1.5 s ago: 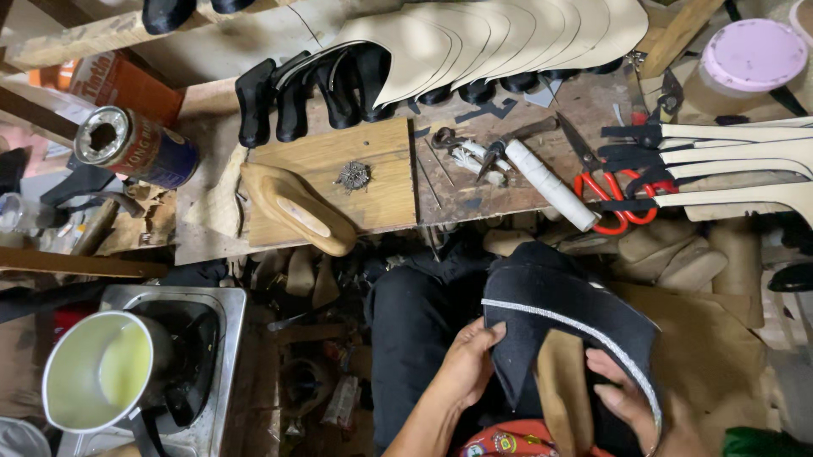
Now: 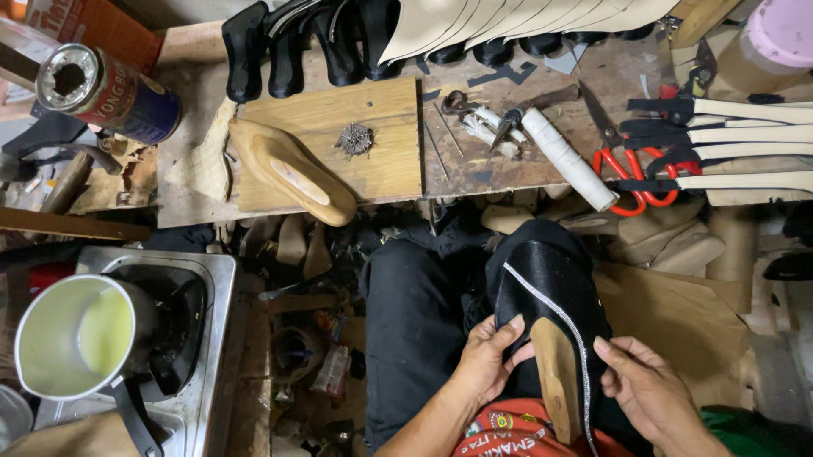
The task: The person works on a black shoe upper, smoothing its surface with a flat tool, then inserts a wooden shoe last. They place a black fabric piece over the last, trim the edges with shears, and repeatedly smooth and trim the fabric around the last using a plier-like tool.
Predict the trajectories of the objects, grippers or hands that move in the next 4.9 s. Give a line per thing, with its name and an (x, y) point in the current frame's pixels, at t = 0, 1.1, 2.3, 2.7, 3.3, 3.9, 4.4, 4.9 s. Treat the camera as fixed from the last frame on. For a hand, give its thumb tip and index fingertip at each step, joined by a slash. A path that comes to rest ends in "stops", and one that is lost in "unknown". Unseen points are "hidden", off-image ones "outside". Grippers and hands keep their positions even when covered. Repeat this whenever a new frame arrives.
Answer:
black shoe upper with silver trim: (546, 294) (540, 296) (515, 315) (523, 301) (517, 301) (508, 305) (506, 314) (523, 348)
wooden shoe last: (555, 374) (547, 384) (524, 397) (532, 389) (530, 378) (522, 375) (515, 372) (511, 371)
left hand: (518, 320)/(527, 312) (508, 324)/(516, 313) (486, 332)/(496, 319) (487, 316)/(497, 302) (486, 311)/(501, 297) (479, 308)/(499, 295) (486, 299)/(507, 292) (533, 324)/(543, 319)
right hand: (605, 346)/(606, 349) (592, 352)/(592, 350) (571, 358)/(569, 356) (577, 349)/(575, 345) (574, 340)/(566, 335) (566, 336)/(555, 328) (566, 340)/(560, 333) (571, 368)/(570, 352)

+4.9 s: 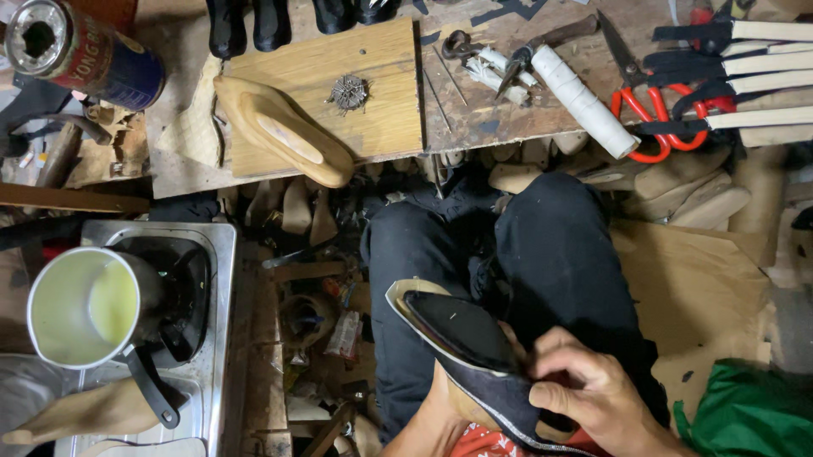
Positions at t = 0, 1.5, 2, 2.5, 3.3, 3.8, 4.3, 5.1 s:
black shoe upper with silver trim: (483, 374) (547, 246) (556, 246) (560, 250) (472, 259) (457, 251) (451, 239) (447, 233)
wooden shoe last: (473, 396) (563, 338) (565, 338) (571, 339) hidden hidden hidden hidden
left hand: (491, 351)/(505, 342) (513, 291)/(517, 295) (526, 287)/(523, 293) (527, 290)/(519, 283) (461, 288)/(441, 234) (437, 288)/(420, 239) (436, 277)/(416, 235) (430, 260)/(416, 229)
right hand: (533, 397)/(533, 377) (599, 310)/(558, 292) (608, 308)/(568, 287) (620, 307)/(569, 283) (479, 303)/(469, 269) (464, 283)/(456, 273) (455, 272)/(455, 261) (455, 248)/(449, 211)

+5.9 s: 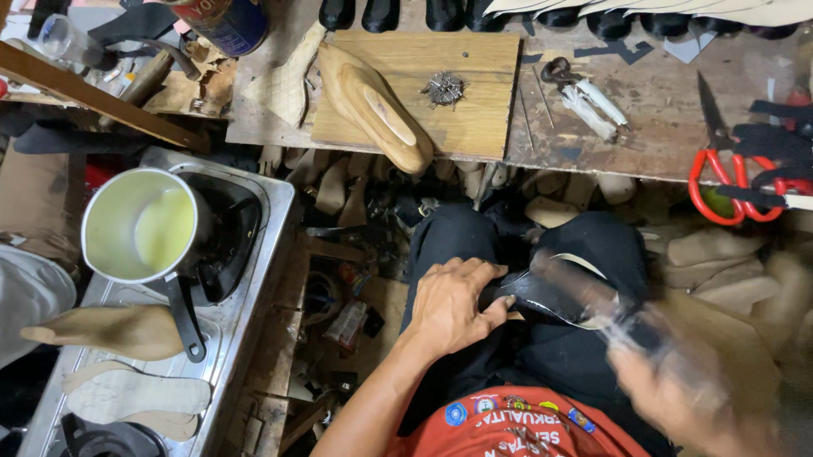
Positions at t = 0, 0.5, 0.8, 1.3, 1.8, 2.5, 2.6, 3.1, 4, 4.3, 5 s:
black shoe upper with silver trim: (553, 292) (556, 310) (554, 312) (556, 321) (561, 337) (549, 364) (549, 365) (546, 362) (490, 351) (507, 362) (512, 363)
wooden shoe last: hidden hidden hidden hidden (506, 337) (532, 338) (533, 339) (527, 345) hidden hidden (491, 341)
hammer with white wrapped handle: (635, 333) (634, 432) (648, 416) (656, 169) (642, 205) stops
pincer pliers with white wrapped handles: (582, 98) (582, 98) (582, 98) (582, 98) (582, 98) (582, 98) (582, 98) (582, 98) (582, 98) (547, 114) (586, 104)
left hand: (507, 305)/(501, 276) (504, 338)/(496, 288) (502, 340)/(491, 285) (495, 350)/(484, 290) (528, 399)/(490, 319) (554, 365)/(550, 326) (557, 364)/(553, 331) (545, 357)/(544, 336) (476, 325)/(482, 309) (497, 344)/(501, 328) (508, 351)/(509, 327)
right hand: (622, 335)/(630, 320) (589, 404)/(581, 381) (581, 385)/(584, 355) (657, 208)/(668, 164) (595, 318)/(580, 294) (581, 329)/(567, 327) (580, 331)/(565, 328) (658, 264)/(648, 248) (579, 206)/(583, 193) (546, 145)/(570, 129) (567, 154)/(601, 99)

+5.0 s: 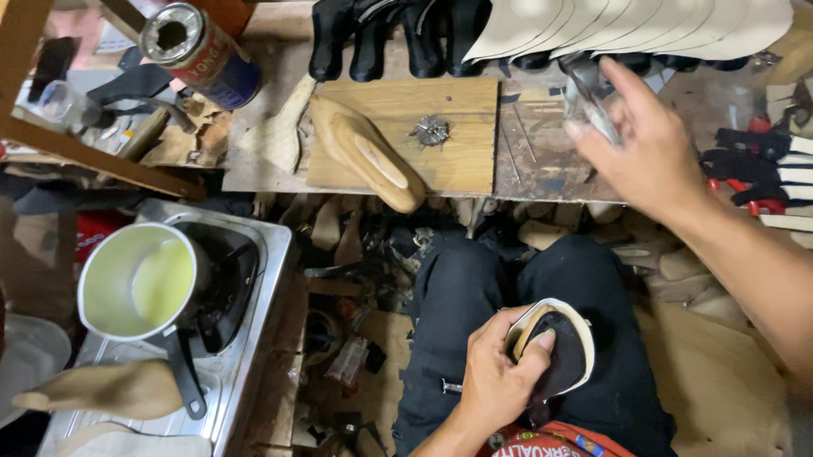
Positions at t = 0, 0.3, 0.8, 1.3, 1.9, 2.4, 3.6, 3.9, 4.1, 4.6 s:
black shoe upper with silver trim: (554, 350) (589, 361) (642, 415) (640, 416) (621, 363) (613, 360) (603, 346) (603, 343) (606, 351) (583, 368)
wooden shoe last: (530, 330) (575, 347) (558, 379) (549, 373) (540, 352) (535, 351) hidden hidden hidden hidden
pincer pliers with white wrapped handles: (588, 102) (652, 357) (734, 432) (737, 423) (684, 384) (673, 377) (641, 364) (635, 357) (643, 365) (638, 375)
left hand: (549, 337)/(545, 314) (587, 361)/(579, 327) (648, 428)/(644, 383) (646, 428)/(645, 384) (626, 369)/(626, 327) (623, 369)/(623, 328) (598, 346)/(602, 309) (597, 332)/(600, 306) (602, 333)/(605, 310) (604, 330)/(597, 321)
right hand: (586, 139)/(612, 86) (678, 381)/(659, 370) (747, 453)/(738, 456) (742, 435)/(729, 431) (671, 403)/(664, 375) (675, 401)/(668, 371) (633, 379)/(641, 342) (629, 375)/(634, 339) (638, 385)/(639, 349) (625, 385)/(639, 386)

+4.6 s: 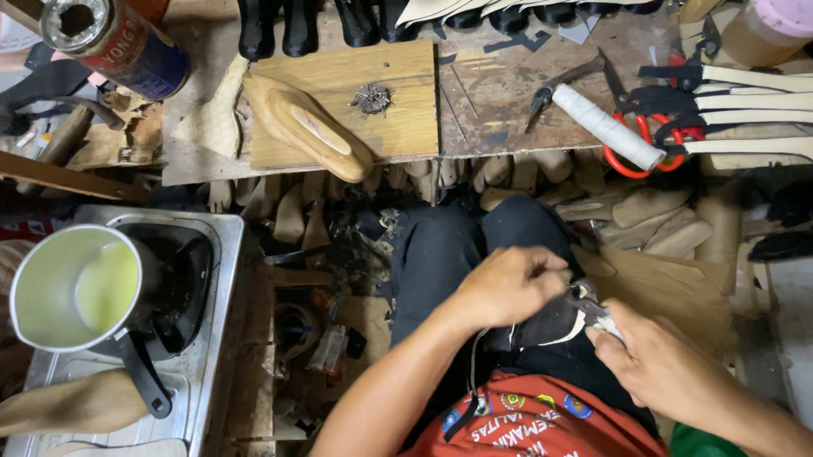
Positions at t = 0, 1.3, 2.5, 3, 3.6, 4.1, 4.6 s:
black shoe upper with silver trim: (546, 324) (518, 288) (459, 237) (488, 298) (488, 303) (487, 311) (494, 298)
wooden shoe last: hidden hidden (511, 321) (493, 380) (492, 387) (493, 392) (484, 369)
pincer pliers with white wrapped handles: (601, 322) (678, 361) hidden hidden (587, 392) stops
left hand: (563, 281)/(556, 273) (515, 280)/(514, 233) (444, 264)/(434, 240) (451, 318)/(464, 278) (441, 307)/(456, 299) (443, 306)/(473, 302) (459, 345)/(465, 280)
right hand: (590, 335)/(605, 334) (572, 307)/(574, 299) (550, 372)/(547, 341) (536, 307)/(519, 304) (541, 313)/(536, 307) (536, 317)/(537, 314) (551, 336)/(548, 322)

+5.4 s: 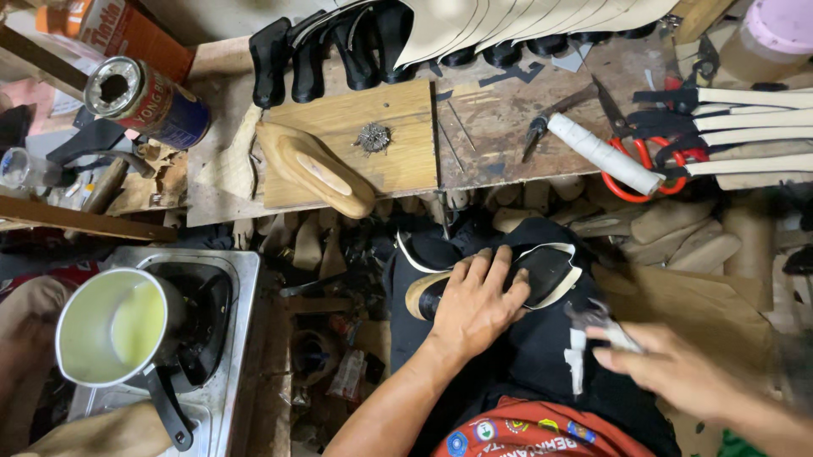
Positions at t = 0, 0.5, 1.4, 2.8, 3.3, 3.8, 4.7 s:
wooden shoe last: (429, 296) (428, 299) (434, 283) hidden (452, 286) (446, 291) hidden
pincer pliers with white wrapped handles: (594, 336) (565, 285) (553, 262) (578, 321) (546, 335) (548, 332) (564, 316)
left hand: (521, 310)/(524, 274) (513, 303)/(522, 282) (521, 281)/(526, 266) (509, 304)/(520, 262) (498, 318)/(510, 284) (510, 312)/(515, 277) (508, 300)/(519, 253)
right hand: (601, 359)/(590, 338) (563, 290)/(562, 300) (556, 278)/(555, 264) (568, 329)/(557, 325) (557, 351)/(540, 320) (558, 346)/(557, 320) (557, 317)/(558, 317)

